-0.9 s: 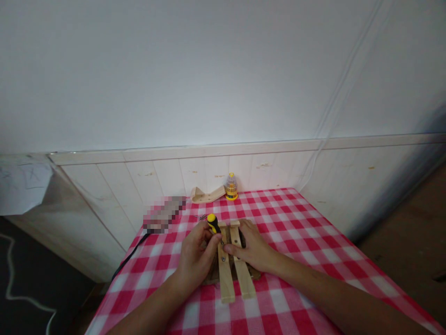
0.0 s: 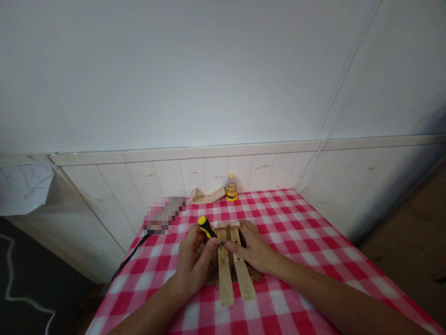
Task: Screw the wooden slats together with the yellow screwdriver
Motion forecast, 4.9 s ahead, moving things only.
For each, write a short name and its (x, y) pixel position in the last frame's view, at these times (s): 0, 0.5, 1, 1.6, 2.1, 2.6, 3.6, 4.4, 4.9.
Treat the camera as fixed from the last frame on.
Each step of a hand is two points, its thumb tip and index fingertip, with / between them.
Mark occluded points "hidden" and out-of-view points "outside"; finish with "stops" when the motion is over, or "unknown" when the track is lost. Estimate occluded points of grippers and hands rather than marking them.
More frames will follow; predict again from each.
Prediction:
yellow and black screwdriver: (208, 230) (214, 236) (217, 240) (217, 243) (216, 242) (216, 241) (219, 236) (211, 227) (211, 228)
left hand: (213, 236)/(213, 233) (219, 242)/(217, 238) (223, 244)/(213, 240) (222, 247)/(218, 238) (223, 246)/(217, 240) (223, 245)/(218, 240) (218, 245)/(212, 216) (214, 230)/(209, 224) (216, 231)/(209, 226)

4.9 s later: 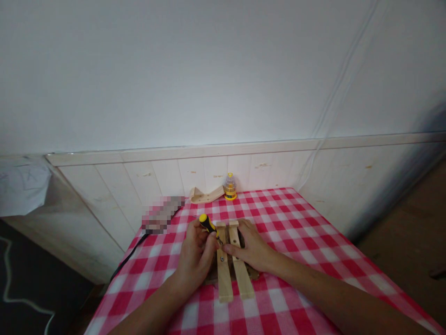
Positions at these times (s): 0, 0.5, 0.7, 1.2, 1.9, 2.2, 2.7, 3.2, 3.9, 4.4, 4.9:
yellow and black screwdriver: (210, 227) (210, 228) (212, 228) (211, 226) (210, 237) (212, 238) (219, 241) (217, 236) (208, 227) (211, 225) (212, 226)
left hand: (215, 230)/(208, 226) (216, 231)/(214, 228) (216, 232)/(215, 230) (210, 229)/(214, 234) (210, 238)/(216, 234) (212, 241)/(218, 236) (224, 246)/(220, 244) (219, 242)/(213, 230) (211, 232)/(206, 222) (216, 231)/(211, 226) (214, 233)/(206, 213)

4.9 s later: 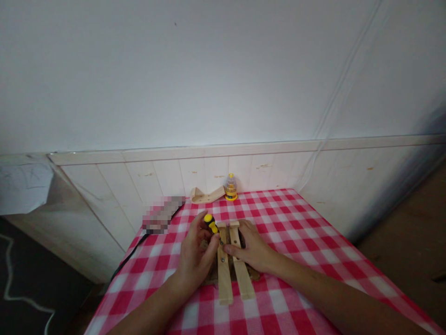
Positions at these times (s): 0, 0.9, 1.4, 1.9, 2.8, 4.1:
yellow and black screwdriver: (213, 226) (213, 228) (213, 233) (213, 239) hidden (214, 229)

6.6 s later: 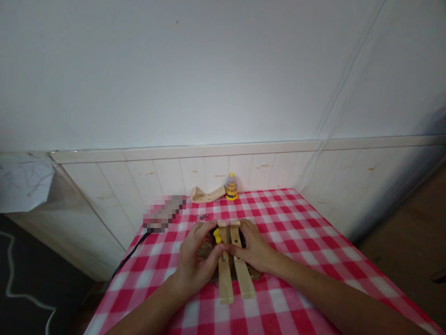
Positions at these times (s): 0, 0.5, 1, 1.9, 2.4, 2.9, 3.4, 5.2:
yellow and black screwdriver: (217, 236) hidden hidden (213, 226) (214, 227) (214, 227) (215, 228) (209, 231)

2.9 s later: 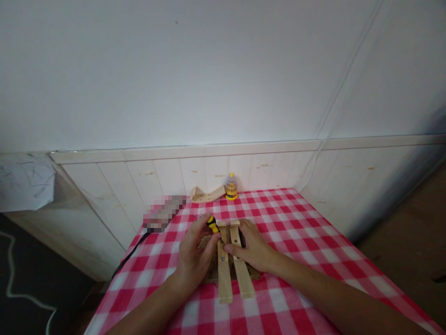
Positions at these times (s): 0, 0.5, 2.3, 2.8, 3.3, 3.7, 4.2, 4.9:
left hand: (214, 233)/(208, 215) (215, 233)/(208, 214) (209, 237)/(200, 211) (213, 243)/(206, 217) (218, 240)/(210, 219) (214, 240)/(208, 214) (212, 242)/(204, 215) (211, 229)/(202, 209)

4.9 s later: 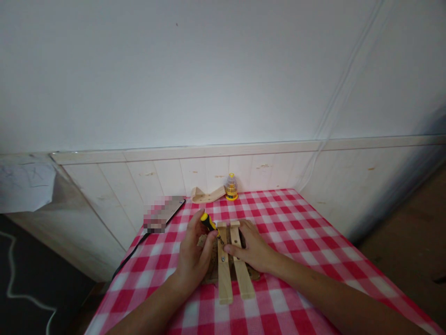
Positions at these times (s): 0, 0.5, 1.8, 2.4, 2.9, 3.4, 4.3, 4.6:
yellow and black screwdriver: (210, 225) (212, 225) (212, 234) (216, 237) (215, 236) (213, 236) (212, 226) (213, 226)
left hand: (211, 229)/(202, 210) (213, 232)/(203, 209) (213, 242)/(206, 217) (216, 245)/(208, 220) (213, 245)/(209, 216) (212, 245)/(208, 218) (214, 233)/(204, 211) (214, 233)/(205, 209)

